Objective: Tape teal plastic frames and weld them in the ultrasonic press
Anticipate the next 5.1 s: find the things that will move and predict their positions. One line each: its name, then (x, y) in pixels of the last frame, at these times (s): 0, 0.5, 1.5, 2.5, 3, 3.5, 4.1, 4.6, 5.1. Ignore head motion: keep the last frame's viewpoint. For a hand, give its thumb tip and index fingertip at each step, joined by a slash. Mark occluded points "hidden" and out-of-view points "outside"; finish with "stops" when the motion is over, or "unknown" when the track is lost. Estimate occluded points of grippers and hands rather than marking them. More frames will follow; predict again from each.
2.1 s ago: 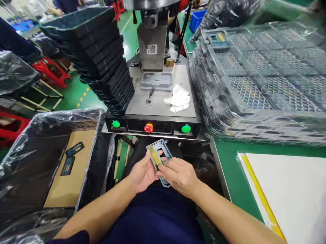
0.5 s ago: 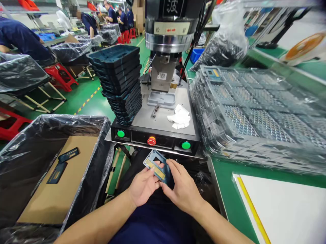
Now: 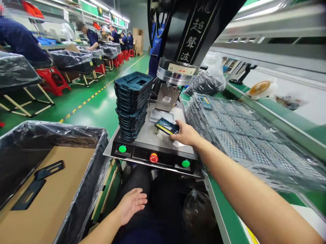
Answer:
teal plastic frame: (167, 127) (163, 113) (159, 115) (163, 116) stops
left hand: (141, 191)/(142, 191) (136, 184)/(139, 187) (138, 184)/(140, 187) (138, 170)/(135, 160) (114, 172)/(115, 167) (66, 196)/(62, 194) (74, 214)/(60, 210) (63, 208)/(59, 208) (78, 165)/(77, 164)
right hand: (171, 136)/(175, 121) (167, 119)/(165, 112) (163, 117)/(164, 116) (176, 166)/(176, 166) unknown

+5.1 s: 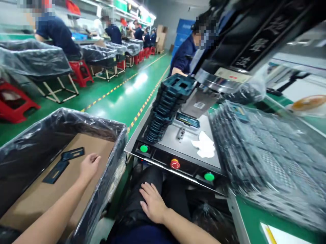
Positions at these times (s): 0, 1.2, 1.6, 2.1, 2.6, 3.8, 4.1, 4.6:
teal plastic frame: (188, 121) hidden (193, 121) (208, 134) (187, 203) (172, 201) stops
right hand: (142, 204)/(139, 191) (172, 220)/(168, 207) (173, 220)/(169, 209) (182, 200)/(178, 196) (201, 187)/(192, 177) (180, 193)/(177, 189) (186, 193)/(178, 187) (182, 223)/(178, 188)

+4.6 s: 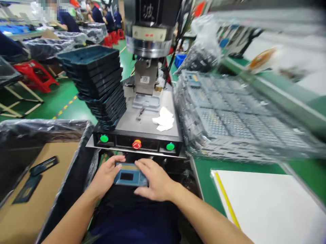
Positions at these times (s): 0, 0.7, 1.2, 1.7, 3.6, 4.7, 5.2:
teal plastic frame: (131, 176) (213, 88) (199, 93) stops
teal plastic frame: (89, 55) (89, 55) (89, 55) (84, 54) (150, 198) (157, 183) (150, 181)
yellow tape strip: hidden hidden hidden hidden outside (149, 187) (145, 187)
left hand: (124, 164)/(126, 158) (128, 171)/(131, 168) (114, 175)/(119, 171) (119, 171)/(124, 169) (143, 191)/(147, 184) (140, 170)/(150, 176) (146, 185)/(146, 176)
right hand: (138, 190)/(135, 162) (207, 92)/(224, 89) (195, 89)/(208, 92) (81, 73)/(78, 63) outside (163, 199)/(156, 195) (158, 197)/(152, 192)

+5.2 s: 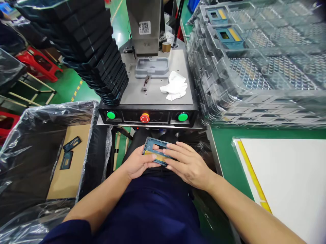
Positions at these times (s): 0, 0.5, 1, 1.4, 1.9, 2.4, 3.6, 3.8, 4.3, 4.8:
teal plastic frame: (160, 152) (153, 149) (148, 77) (150, 63) (152, 63) hidden (153, 58) stops
yellow tape strip: (155, 157) (148, 154) (142, 82) (145, 67) (147, 67) hidden (148, 61) (148, 61) (148, 61) hidden
left hand: (157, 156)/(157, 148) (149, 152)/(149, 145) (125, 146)/(132, 144) (113, 146)/(121, 144) (113, 143)/(120, 141) (115, 141)/(122, 140) (125, 130)/(119, 119) (117, 129)/(109, 119) (117, 130)/(110, 118) (112, 129)/(105, 119)
right hand: (171, 165)/(164, 161) (166, 162)/(162, 141) (153, 88)/(157, 70) (153, 69)/(157, 58) (157, 68)/(156, 62) unknown

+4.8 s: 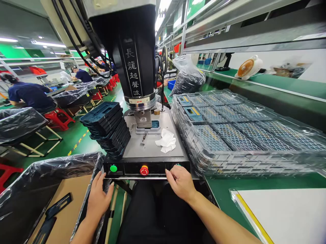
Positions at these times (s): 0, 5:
teal plastic frame: (149, 125) (146, 199)
left hand: (112, 183)/(106, 173) (116, 190)/(118, 187)
right hand: (168, 170)/(173, 180) (157, 213)/(149, 189)

